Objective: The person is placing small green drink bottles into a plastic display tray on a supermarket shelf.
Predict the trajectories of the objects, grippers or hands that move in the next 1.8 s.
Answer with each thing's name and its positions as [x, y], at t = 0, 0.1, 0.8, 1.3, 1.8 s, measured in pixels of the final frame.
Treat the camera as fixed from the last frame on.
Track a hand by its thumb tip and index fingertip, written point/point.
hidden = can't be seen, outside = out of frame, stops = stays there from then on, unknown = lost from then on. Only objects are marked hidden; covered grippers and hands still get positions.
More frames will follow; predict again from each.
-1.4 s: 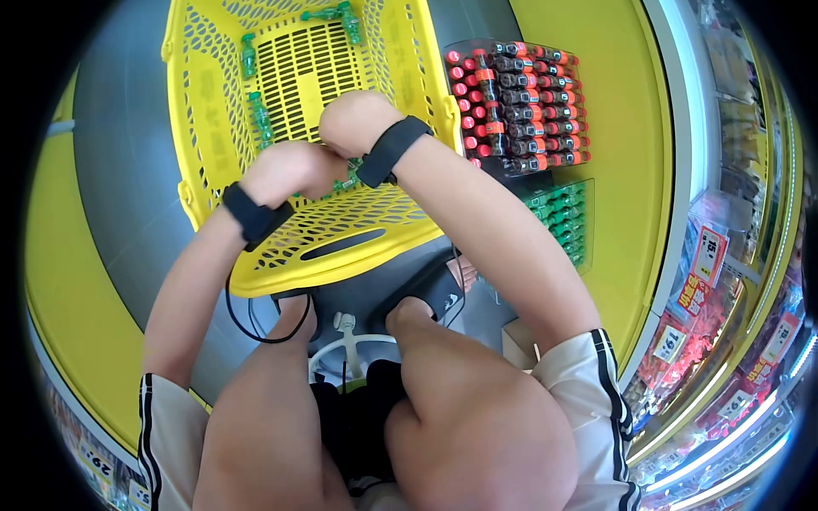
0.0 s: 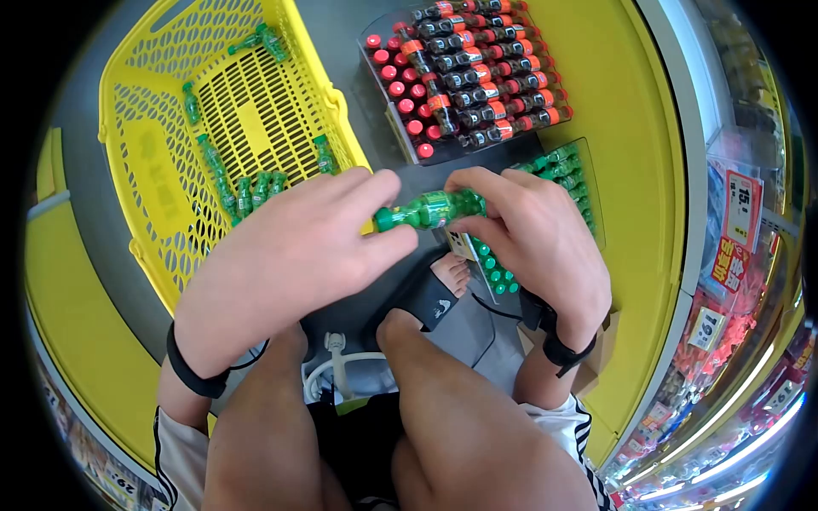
small green drink bottle: [432, 210] [459, 212] [553, 210] [564, 199] [571, 168]
left hand: [371, 251]/[398, 231] [405, 252]/[426, 234] [503, 260]/[525, 238] [538, 213]/[542, 208] [533, 194]/[563, 176]
right hand: [466, 224]/[467, 192] [488, 226]/[488, 196] [562, 222]/[559, 199] [575, 207]/[577, 188] [586, 177]/[585, 154]

